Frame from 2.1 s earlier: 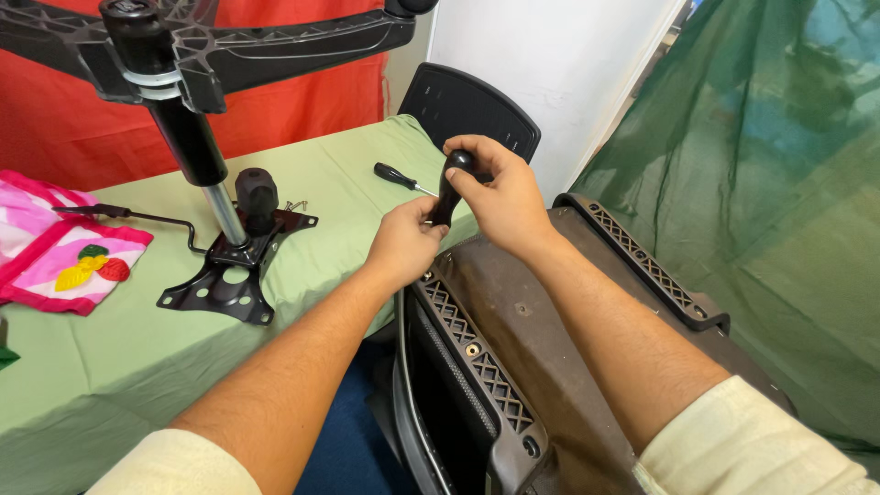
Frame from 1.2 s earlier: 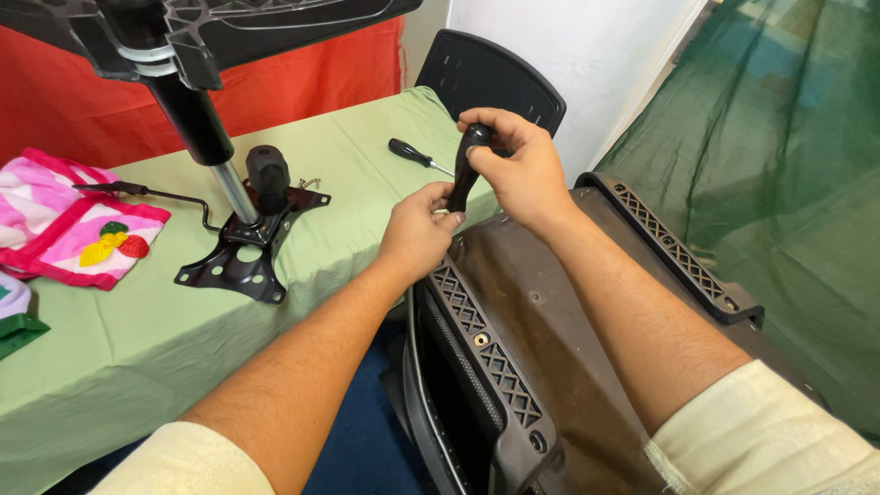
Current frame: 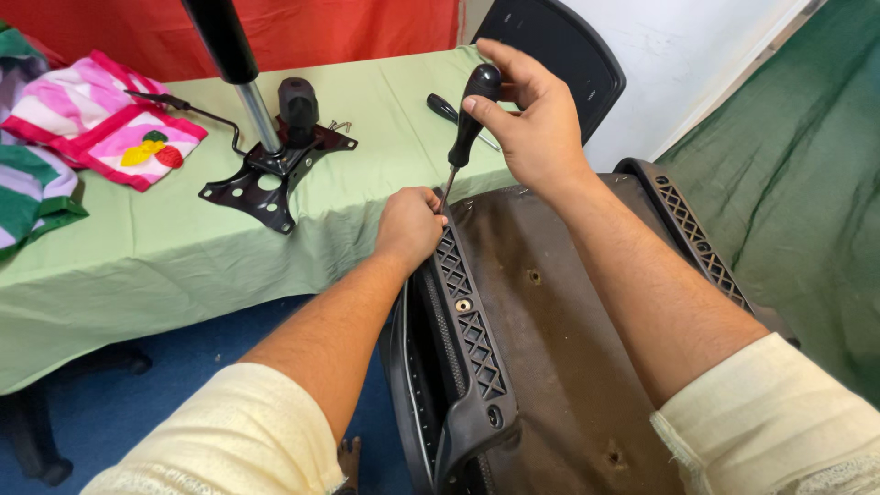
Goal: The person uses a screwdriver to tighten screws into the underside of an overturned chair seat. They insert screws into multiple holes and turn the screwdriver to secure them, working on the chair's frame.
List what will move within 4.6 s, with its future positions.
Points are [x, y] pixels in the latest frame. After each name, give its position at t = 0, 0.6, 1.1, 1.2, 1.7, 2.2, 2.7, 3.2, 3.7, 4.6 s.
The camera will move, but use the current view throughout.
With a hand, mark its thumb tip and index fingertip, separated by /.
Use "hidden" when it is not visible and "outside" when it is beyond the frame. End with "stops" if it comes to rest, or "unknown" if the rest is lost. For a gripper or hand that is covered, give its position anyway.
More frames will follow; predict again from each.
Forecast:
large black-handled screwdriver: [463, 143] [468, 146] [478, 157] [481, 160] [549, 210] [652, 382] [660, 416] [700, 400] [669, 323] [803, 396]
long silver screw: hidden hidden hidden hidden hidden [521, 268] [572, 317] [610, 319] [612, 323] [614, 329]
left hand: [444, 220]/[437, 214] [435, 226]/[436, 212] [430, 232]/[425, 224] [428, 231]/[424, 224] [433, 220]/[417, 228] [527, 268]/[503, 278] [583, 319]/[563, 326] [584, 347]/[570, 340] [643, 388]/[613, 353] [641, 406]/[597, 360]
right hand: [466, 105]/[476, 48] [468, 101]/[474, 53] [485, 136]/[485, 76] [480, 139]/[488, 77] [564, 153]/[578, 114] [608, 288]/[604, 290] [581, 331]/[583, 339] [628, 336]/[634, 334] [645, 343]/[652, 335] [793, 330]/[774, 322]

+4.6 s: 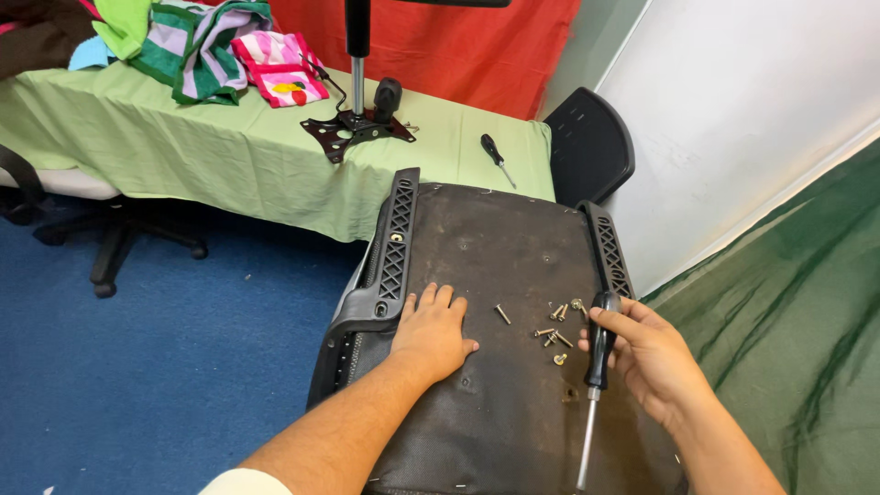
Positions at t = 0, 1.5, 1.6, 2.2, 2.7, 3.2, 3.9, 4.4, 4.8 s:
large black-handled screwdriver: [597, 374] [790, 310] [786, 307] [781, 309] [782, 307] [778, 308] [759, 305] [762, 305] [762, 298]
left hand: [475, 346]/[460, 301] [707, 339]/[711, 330] [706, 341]/[710, 332] [700, 340]/[702, 333] [669, 346]/[676, 341] [682, 355]/[680, 342] [706, 345]/[703, 335] [744, 321]/[746, 293] [744, 322]/[740, 300]
right hand: [597, 307]/[594, 307] [824, 285]/[850, 255] [817, 286]/[840, 255] [807, 291]/[819, 254] [794, 281]/[797, 251] [797, 287]/[792, 247] [782, 286]/[772, 259] [787, 287]/[783, 268] [794, 290]/[781, 260]

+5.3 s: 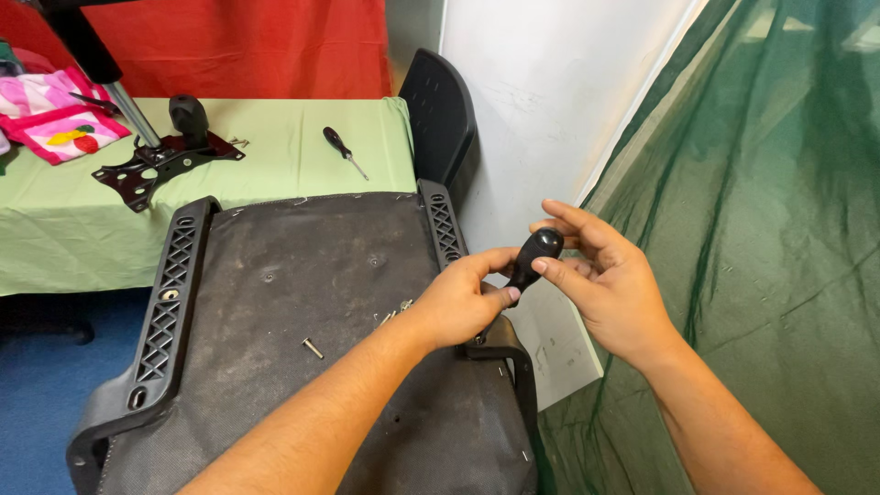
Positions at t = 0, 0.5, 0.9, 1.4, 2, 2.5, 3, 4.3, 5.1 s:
left hand: [517, 294]/[528, 260] [537, 309]/[514, 278] [523, 304]/[525, 276] [523, 304]/[533, 275] [523, 300]/[528, 270] [528, 308]/[513, 277] [534, 312]/[526, 282] [531, 307]/[520, 283] [523, 303]/[513, 268]
right hand: [542, 266]/[544, 210] [535, 262]/[533, 231] [546, 264]/[543, 232] [559, 263]/[548, 223] [541, 262]/[530, 224] [538, 261]/[541, 211] [530, 260]/[531, 232] [529, 255]/[527, 227] [530, 255]/[535, 212]

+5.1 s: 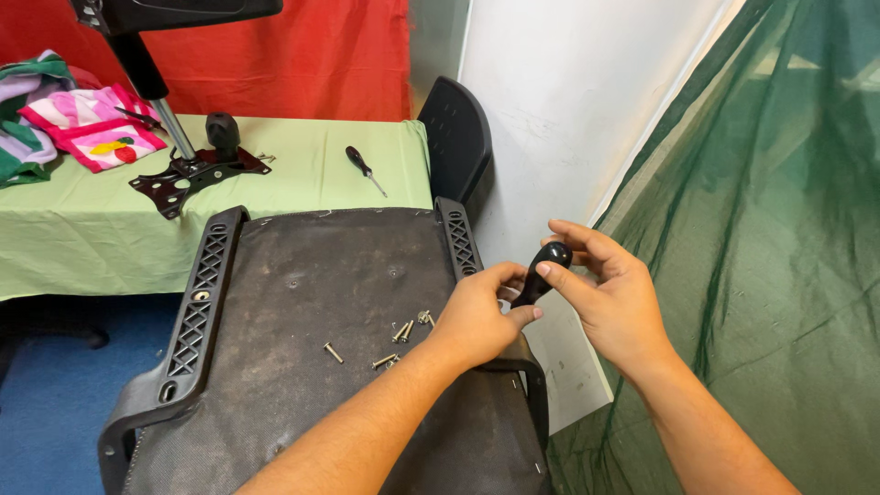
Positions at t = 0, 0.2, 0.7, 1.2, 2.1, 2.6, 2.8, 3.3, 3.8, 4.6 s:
large black-handled screwdriver: [533, 286] [538, 288] [532, 292] [542, 299] [537, 309] [542, 305] [536, 294] [536, 292] [533, 298] [535, 289]
left hand: [537, 316]/[527, 283] [530, 312]/[537, 287] [536, 322]/[520, 291] [537, 324]/[528, 296] [547, 339]/[513, 317] [546, 335]/[529, 308] [547, 321]/[520, 297] [545, 332]/[519, 300] [534, 325]/[528, 300] [535, 316]/[519, 294]
right hand: [545, 269]/[549, 229] [558, 266]/[548, 239] [542, 277]/[550, 225] [541, 275]/[539, 245] [548, 299]/[547, 242] [545, 285]/[540, 253] [551, 277]/[539, 245] [548, 273]/[550, 231] [543, 275]/[538, 254] [542, 274]/[540, 235]

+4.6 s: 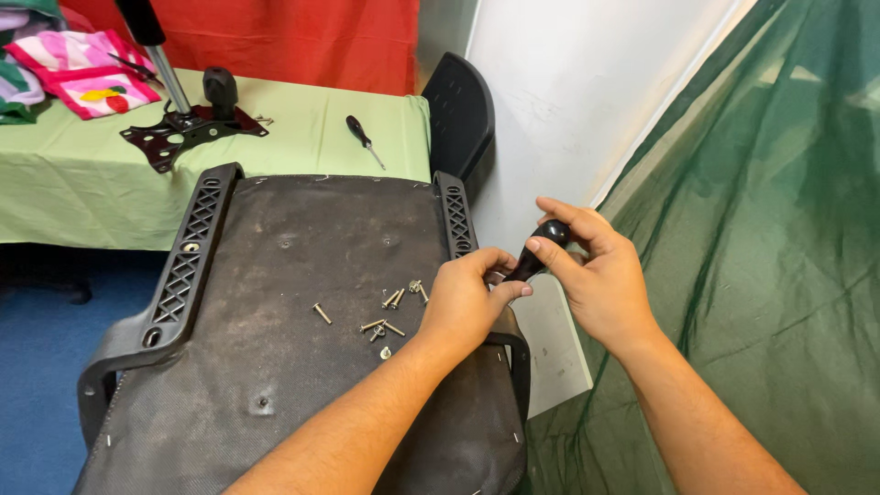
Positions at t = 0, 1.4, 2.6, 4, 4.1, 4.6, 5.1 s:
left hand: [525, 289]/[512, 268] [504, 296]/[522, 268] [518, 299]/[517, 291] [536, 282]/[538, 251] [536, 284]/[535, 257] [542, 285]/[534, 263] [543, 291]/[522, 268]
right hand: [537, 247]/[538, 209] [566, 250]/[547, 218] [553, 250]/[546, 203] [557, 250]/[540, 213] [557, 250]/[542, 212] [549, 246]/[532, 211] [543, 250]/[536, 200]

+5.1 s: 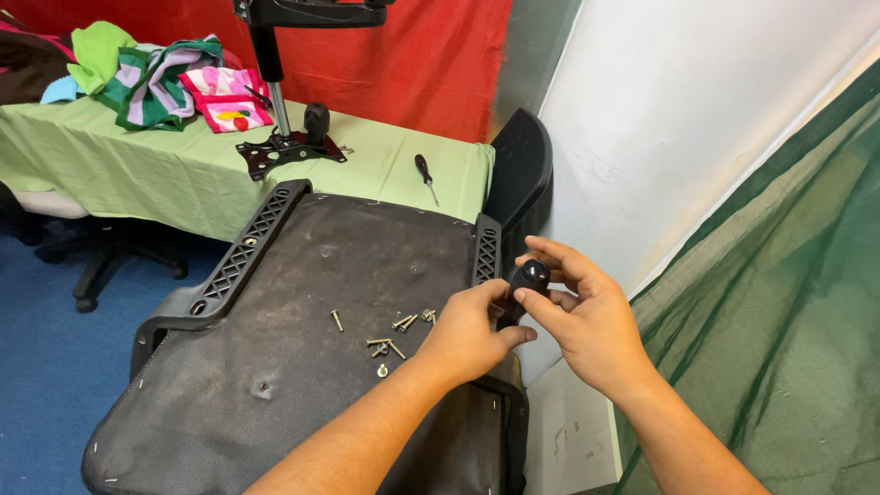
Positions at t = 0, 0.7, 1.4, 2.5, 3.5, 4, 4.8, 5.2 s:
large black-handled screwdriver: [517, 297] [518, 300] [516, 299] [527, 312] [524, 307] stops
left hand: [529, 338]/[515, 311] [523, 336]/[513, 300] [523, 341]/[514, 306] [529, 349]/[516, 317] [526, 334]/[524, 302] [529, 351]/[502, 325] [519, 345]/[509, 311] [516, 340]/[509, 314]
right hand: [525, 294]/[528, 245] [528, 292]/[528, 249] [526, 295]/[518, 260] [532, 293]/[524, 266] [529, 298]/[535, 269] [520, 305]/[526, 265] [529, 302]/[538, 271] [520, 290]/[520, 264]

